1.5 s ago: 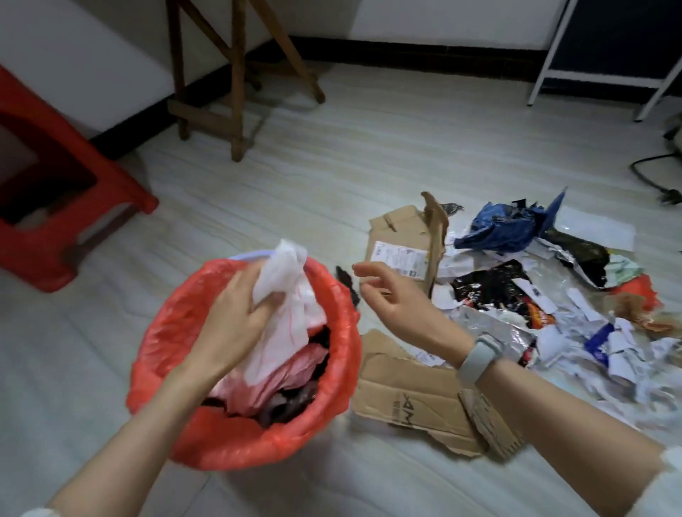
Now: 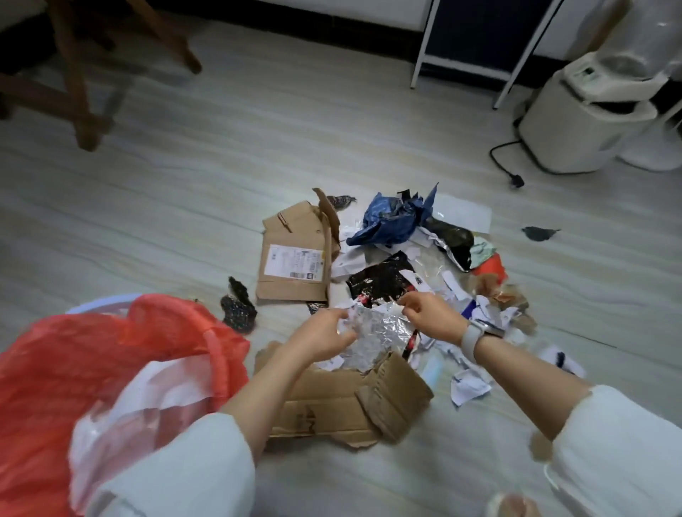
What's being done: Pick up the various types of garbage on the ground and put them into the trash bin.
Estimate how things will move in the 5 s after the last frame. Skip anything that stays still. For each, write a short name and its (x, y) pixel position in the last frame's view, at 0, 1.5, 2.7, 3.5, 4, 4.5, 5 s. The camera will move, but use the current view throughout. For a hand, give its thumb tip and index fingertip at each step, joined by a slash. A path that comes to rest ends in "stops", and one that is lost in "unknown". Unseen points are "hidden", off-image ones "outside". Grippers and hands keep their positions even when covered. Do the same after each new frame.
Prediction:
silver foil pouch: (375, 336) (337, 339) (153, 303) (143, 433) (118, 406) stops
bunch of torn paper scraps: hidden (374, 349) (276, 265) (183, 446) (180, 391) stops
black and silver snack wrapper: (380, 279) (380, 279) (380, 279) (380, 279) (380, 279) (387, 303) (384, 285)
left hand: (356, 331)/(347, 314) (334, 331)/(329, 334) (107, 288)/(91, 235) (143, 428)/(120, 387) (109, 287)/(109, 265) (360, 290)/(358, 277) (346, 320)/(341, 303)
right hand: (407, 306)/(396, 303) (373, 357)/(376, 326) (257, 229)/(245, 232) (178, 424)/(139, 394) (183, 242)/(175, 258) (384, 275)/(379, 269) (394, 300)/(381, 281)

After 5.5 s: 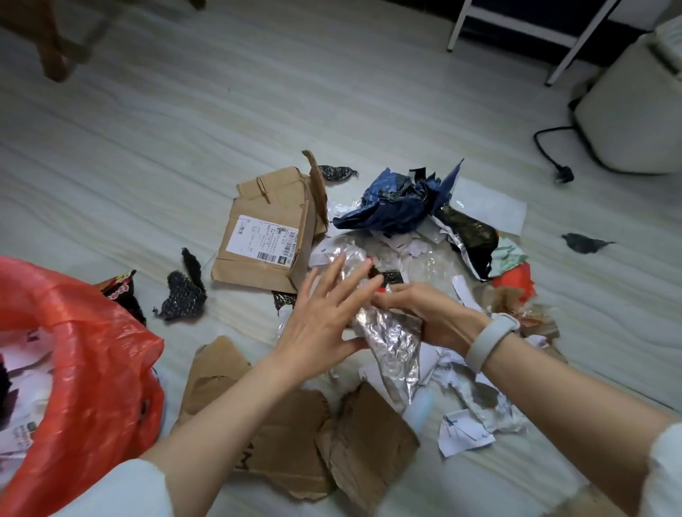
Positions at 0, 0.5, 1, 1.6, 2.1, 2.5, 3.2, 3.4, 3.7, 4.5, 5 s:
black and silver snack wrapper: (389, 330) (337, 345) (358, 334) (326, 347) (331, 365) (330, 367) (301, 376) (270, 408) (269, 408) (1, 298) outside
black bubble wrap scrap with clear film: (283, 301) (283, 301) (283, 301) (288, 321) (286, 312) (279, 312) (268, 331) (241, 314) (230, 315) outside outside
left hand: (369, 336)/(379, 273) (319, 324)/(316, 328) (300, 319)/(300, 311) (299, 365)/(282, 297) (284, 372)/(308, 315) (280, 364)/(298, 313) (244, 301)/(255, 258) (212, 291)/(221, 249) (200, 288)/(208, 252) outside outside
right hand: (367, 304)/(367, 306) (331, 347)/(332, 308) (364, 337)/(371, 336) (328, 355)/(325, 328) (348, 347)/(322, 332) (341, 347)/(326, 340) (314, 362)/(300, 351) (273, 393)/(261, 378) (296, 409)/(284, 392) outside outside

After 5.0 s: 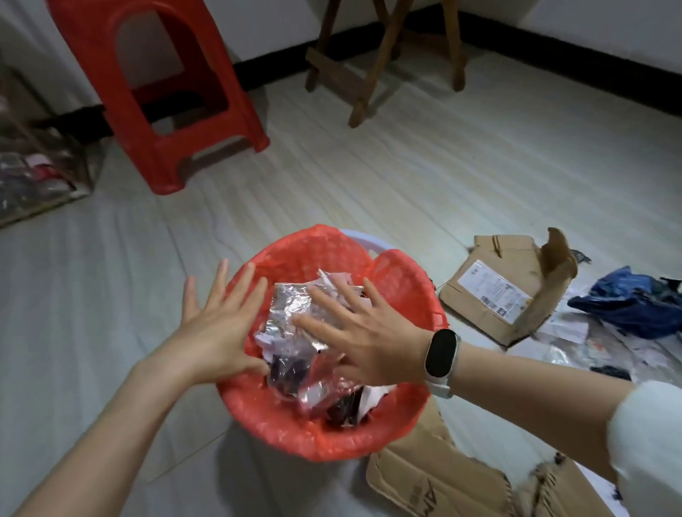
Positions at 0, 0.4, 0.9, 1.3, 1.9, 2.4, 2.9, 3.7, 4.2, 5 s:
black and silver snack wrapper: (325, 346) (324, 376) (320, 365) (346, 338) stops
blue BOSIE card with paper scraps: outside outside outside outside outside outside outside (668, 508) outside outside
left hand: (277, 360)/(261, 265) (268, 291)/(247, 243) (259, 282)/(248, 249) (309, 234)/(307, 216) (612, 328)/(610, 312) outside/(664, 457) (628, 432)/(660, 397) (642, 514)/(623, 472) (647, 498)/(640, 482) outside/(675, 481)
right hand: (330, 364)/(296, 309) (309, 390)/(303, 346) (311, 385)/(278, 323) (361, 278)/(343, 261) outside/(666, 330) outside outside outside outside outside

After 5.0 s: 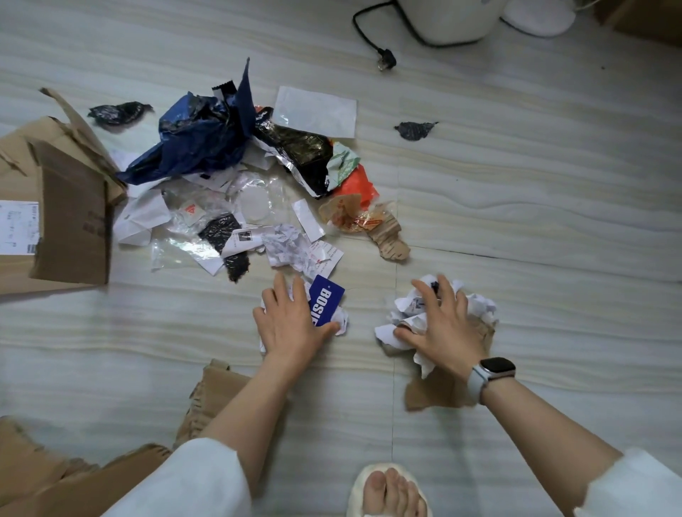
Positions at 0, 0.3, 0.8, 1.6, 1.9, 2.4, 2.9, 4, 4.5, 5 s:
blue BOSIE card with paper scraps: (323, 302) (323, 301) (152, 205) outside outside outside outside hidden hidden hidden
wad of white paper scraps: (416, 320) (408, 322) (291, 241) hidden hidden outside outside hidden hidden hidden
white foam block with black scrap: (469, 304) (465, 303) (327, 209) outside outside stops
left hand: (339, 321)/(298, 279) (326, 313)/(303, 295) (175, 230)/(130, 205) unknown
right hand: (396, 327)/(414, 279) (406, 331)/(400, 296) (281, 253)/(284, 208) unknown

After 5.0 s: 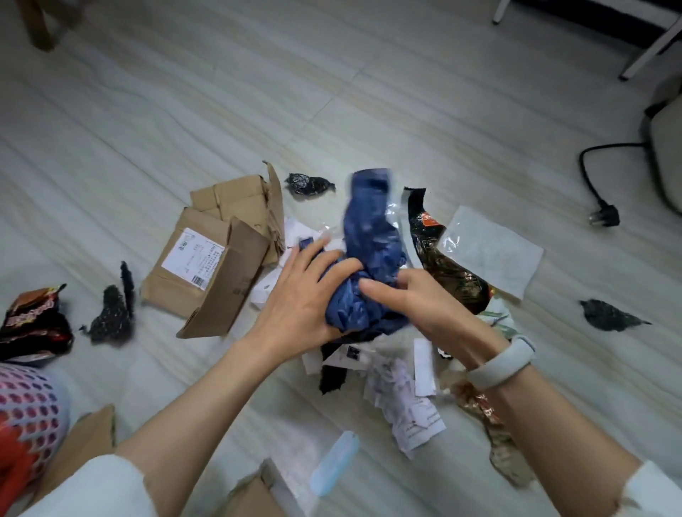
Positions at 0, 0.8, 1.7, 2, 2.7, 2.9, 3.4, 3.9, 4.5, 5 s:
blue plastic mailer bag: (364, 261) (268, 370) (228, 389) (208, 384) hidden outside outside outside outside outside
clear plastic bag with black scrap: (330, 368) hidden (307, 341) (312, 301) hidden hidden outside outside outside outside
left hand: (364, 319)/(359, 255) (287, 383)/(268, 317) (233, 376)/(222, 336) (225, 368)/(213, 322) unknown
right hand: (357, 288)/(348, 287) (291, 374)/(296, 348) (321, 349)/(310, 337) (334, 308)/(329, 302) outside outside outside outside outside outside

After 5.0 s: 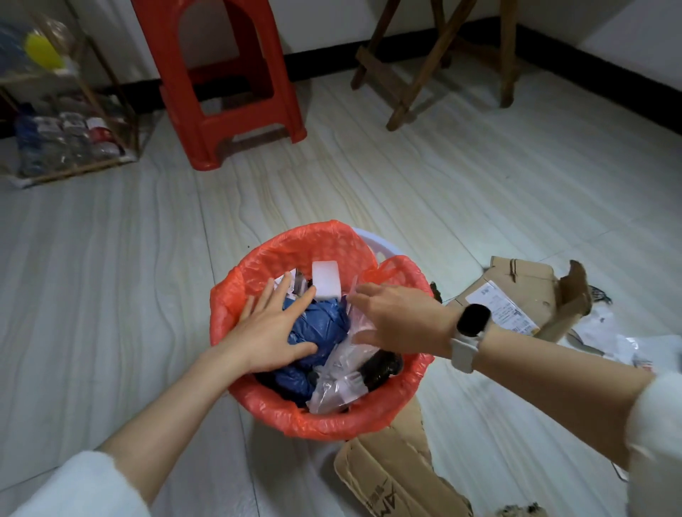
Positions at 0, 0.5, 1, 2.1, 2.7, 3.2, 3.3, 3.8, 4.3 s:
light blue strip: outside outside outside (625, 494) (625, 456) (637, 477) (662, 497) outside outside
small white paper scrap: hidden hidden (625, 447) (625, 447) (629, 454) (642, 474) (667, 497) outside outside
left hand: (319, 342)/(315, 281) (537, 284)/(523, 265) (621, 497)/(608, 461) (618, 471)/(626, 470) (614, 446)/(611, 436) (628, 459)/(630, 461) (662, 494)/(659, 493) outside outside/(645, 516)
right hand: (347, 334)/(344, 296) (588, 304)/(571, 286) outside outside outside outside outside outside outside

